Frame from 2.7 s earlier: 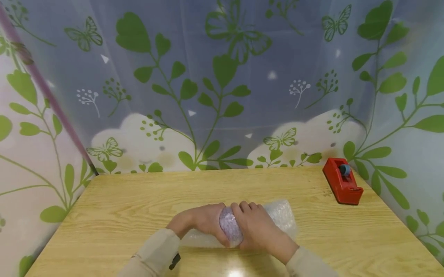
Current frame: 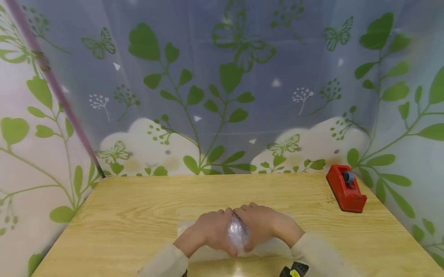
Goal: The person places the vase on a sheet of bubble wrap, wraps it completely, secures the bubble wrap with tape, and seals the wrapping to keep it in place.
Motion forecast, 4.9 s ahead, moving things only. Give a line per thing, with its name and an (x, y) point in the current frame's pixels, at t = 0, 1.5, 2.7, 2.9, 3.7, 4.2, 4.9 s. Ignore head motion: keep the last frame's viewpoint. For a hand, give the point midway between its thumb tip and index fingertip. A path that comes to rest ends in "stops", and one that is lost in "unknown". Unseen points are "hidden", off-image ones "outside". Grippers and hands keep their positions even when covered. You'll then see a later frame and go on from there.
vase wrapped in bubble wrap: (237, 235) (233, 242) (232, 237) (231, 238) (234, 232) (239, 232) (242, 246)
left hand: (234, 230) (235, 208) (233, 230) (234, 230) (232, 230) (235, 228) (246, 237)
right hand: (236, 225) (235, 234) (233, 233) (236, 235) (234, 224) (240, 223) (236, 238)

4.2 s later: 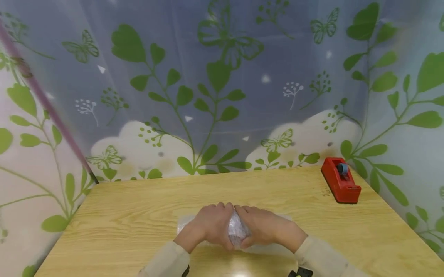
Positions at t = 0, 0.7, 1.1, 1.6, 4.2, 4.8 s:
vase wrapped in bubble wrap: (236, 230) (240, 244) (238, 245) (236, 247) (241, 238) (238, 238)
left hand: (232, 227) (242, 235) (239, 235) (233, 241) (230, 240) (229, 241)
right hand: (237, 221) (233, 236) (236, 239) (233, 239) (345, 180) (346, 184)

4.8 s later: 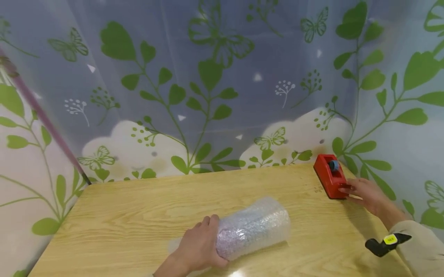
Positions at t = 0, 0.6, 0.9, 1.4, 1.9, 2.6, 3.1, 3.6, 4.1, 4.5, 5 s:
strip of clear tape: hidden hidden hidden hidden hidden hidden hidden (342, 194) (334, 207) (282, 209) (233, 231)
right hand: (337, 180) (338, 188) (336, 185) (336, 184) (339, 184) (338, 186) (338, 185) (335, 192) (325, 195) (283, 201) (234, 220)

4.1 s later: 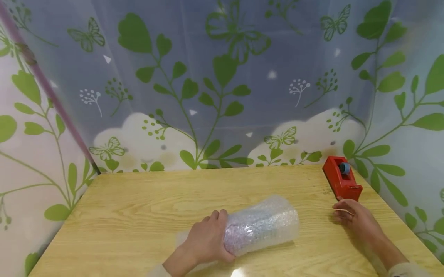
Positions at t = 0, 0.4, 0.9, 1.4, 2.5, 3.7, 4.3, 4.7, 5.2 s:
strip of clear tape: (343, 210) (291, 209) (241, 227) (237, 227) (239, 225) (238, 223) (239, 229) (240, 229) (239, 233)
right hand: (334, 198) (292, 200) (243, 217) (236, 221) (236, 217) (239, 215) (237, 222) (238, 224) (237, 231)

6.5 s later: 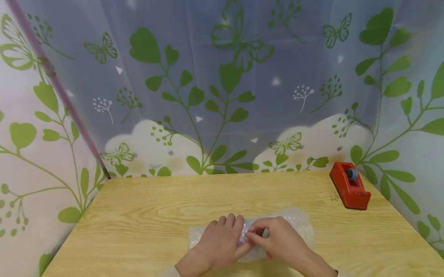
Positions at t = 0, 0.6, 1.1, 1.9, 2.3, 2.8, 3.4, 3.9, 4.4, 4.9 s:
vase wrapped in bubble wrap: (250, 238) (250, 239) (250, 239) (250, 238) (250, 236) (247, 233) (249, 234) (244, 236) (240, 236) (239, 234)
strip of clear tape: (248, 235) (246, 235) (246, 231) (247, 228) (247, 225) hidden hidden hidden hidden hidden
left hand: (244, 231) (244, 232) (245, 231) (246, 229) (246, 228) (245, 219) (249, 214) (242, 211) (240, 215) (232, 216)
right hand: (245, 233) (244, 231) (245, 225) (247, 217) (249, 213) (247, 203) (259, 242) (258, 235) (257, 229) (250, 222)

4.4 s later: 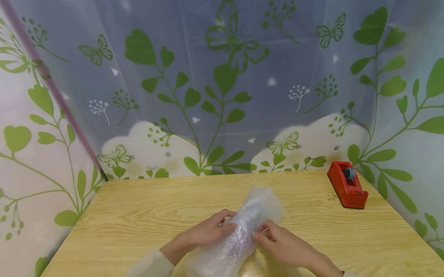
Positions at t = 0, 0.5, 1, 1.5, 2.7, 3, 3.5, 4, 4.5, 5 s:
vase wrapped in bubble wrap: (237, 237) (236, 235) (237, 231) (236, 226) (236, 212) (236, 210) (236, 207) (237, 203) stops
left hand: (237, 216) (229, 216) (231, 217) (229, 211) (231, 194) (232, 192) (231, 189) (231, 186) stops
right hand: (254, 229) (247, 222) (246, 218) (244, 211) (243, 194) (243, 192) (243, 189) (244, 187) unknown

